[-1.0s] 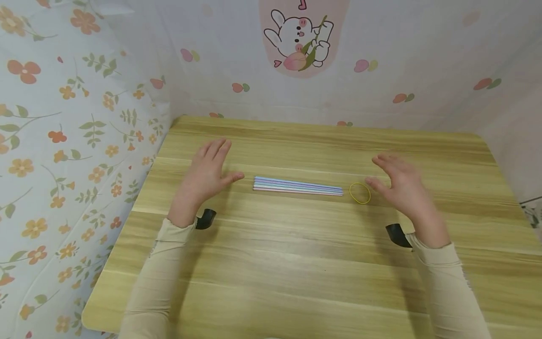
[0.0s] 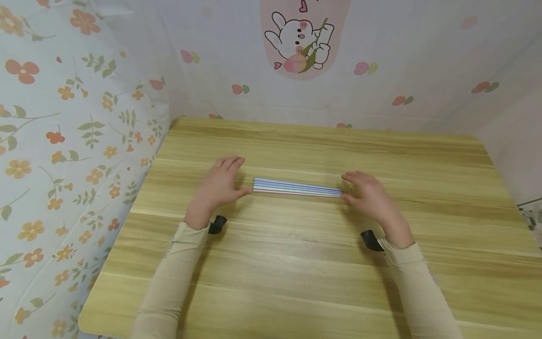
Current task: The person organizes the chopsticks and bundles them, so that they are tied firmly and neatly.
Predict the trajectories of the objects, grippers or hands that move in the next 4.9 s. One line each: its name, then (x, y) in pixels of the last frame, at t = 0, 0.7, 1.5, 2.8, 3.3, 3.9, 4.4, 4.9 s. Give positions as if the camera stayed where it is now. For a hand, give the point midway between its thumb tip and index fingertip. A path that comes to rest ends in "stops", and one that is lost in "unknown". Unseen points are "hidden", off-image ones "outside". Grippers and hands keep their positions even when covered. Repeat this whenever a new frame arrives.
left hand: (249, 175) (259, 183) (261, 192) (261, 195) stops
right hand: (347, 187) (338, 192) (336, 197) (337, 199) (337, 200) (337, 198) (334, 197) (334, 194)

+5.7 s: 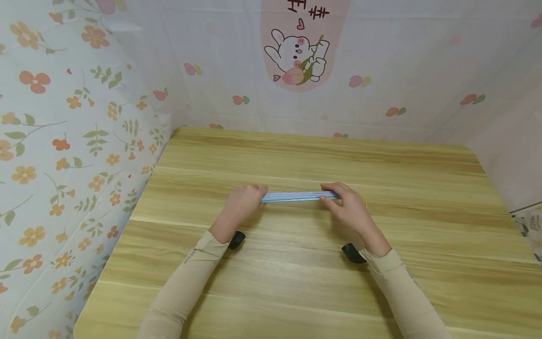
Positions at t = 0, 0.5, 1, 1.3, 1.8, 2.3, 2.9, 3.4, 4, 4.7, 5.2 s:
yellow rubber band: (362, 201) (362, 201) (362, 201) (362, 201) (362, 201) (356, 200) (356, 201) (356, 201) (355, 201) (359, 194) (355, 184)
right hand: (324, 193) (324, 192) (325, 192) (325, 192) (324, 192) (353, 197) (356, 215) (358, 214) (367, 208) (369, 195) (360, 183)

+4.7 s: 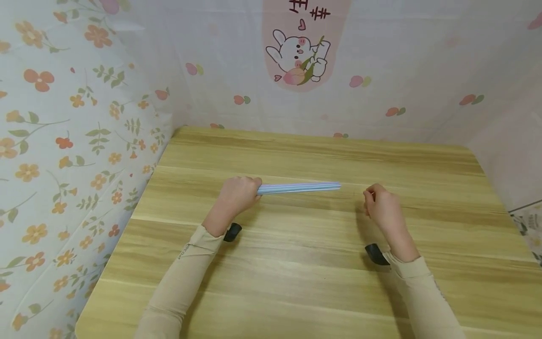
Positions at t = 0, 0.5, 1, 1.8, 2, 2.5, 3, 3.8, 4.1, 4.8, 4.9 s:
bundle of pastel blue and purple chopsticks: (292, 188) (296, 189) (298, 189) (297, 184) (297, 183) (297, 181) (300, 178) (301, 179) (304, 184) stops
yellow rubber band: (359, 193) (356, 183) (342, 182) (327, 189) (329, 191) (327, 192) (335, 192) (347, 185) (351, 185) (341, 186) (341, 187)
right hand: (369, 194) (360, 182) (348, 184) (328, 203) (335, 199) (323, 205) (342, 188) (357, 180) (357, 178) (342, 185) (343, 185)

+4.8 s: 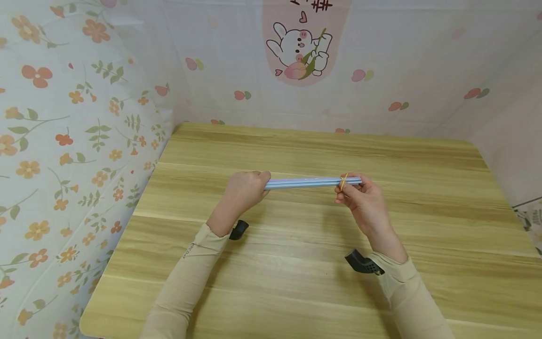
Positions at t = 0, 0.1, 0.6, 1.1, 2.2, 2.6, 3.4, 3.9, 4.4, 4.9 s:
right hand: (344, 181) (345, 181) (348, 185) (338, 204) (350, 179) (349, 178) (345, 180) (347, 182) (344, 190) (338, 191)

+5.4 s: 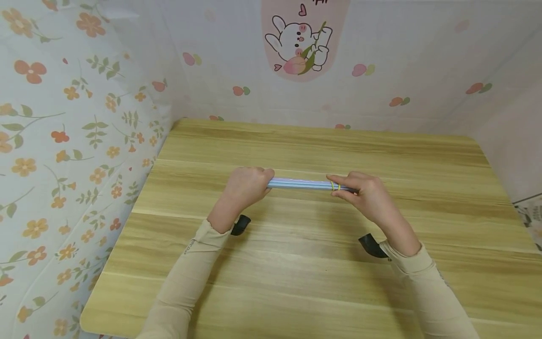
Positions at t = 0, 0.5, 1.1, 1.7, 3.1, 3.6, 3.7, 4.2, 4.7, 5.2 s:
right hand: (335, 188) (334, 186) (342, 191) (332, 190) (336, 192) (329, 189) (327, 188) (319, 187) (317, 185) (332, 190)

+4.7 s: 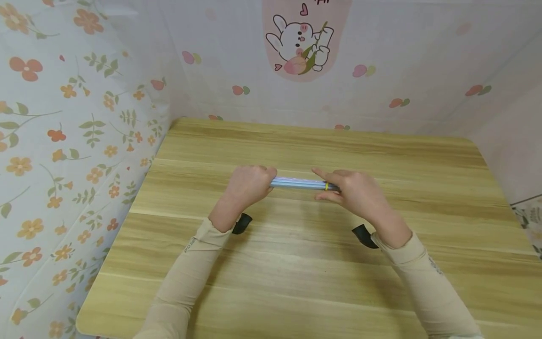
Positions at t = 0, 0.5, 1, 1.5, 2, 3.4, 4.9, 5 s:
yellow rubber band: (327, 186) (328, 186) (326, 185) (322, 186) (321, 186) (316, 185) stops
right hand: (318, 186) (333, 191) (326, 189) (315, 187) stops

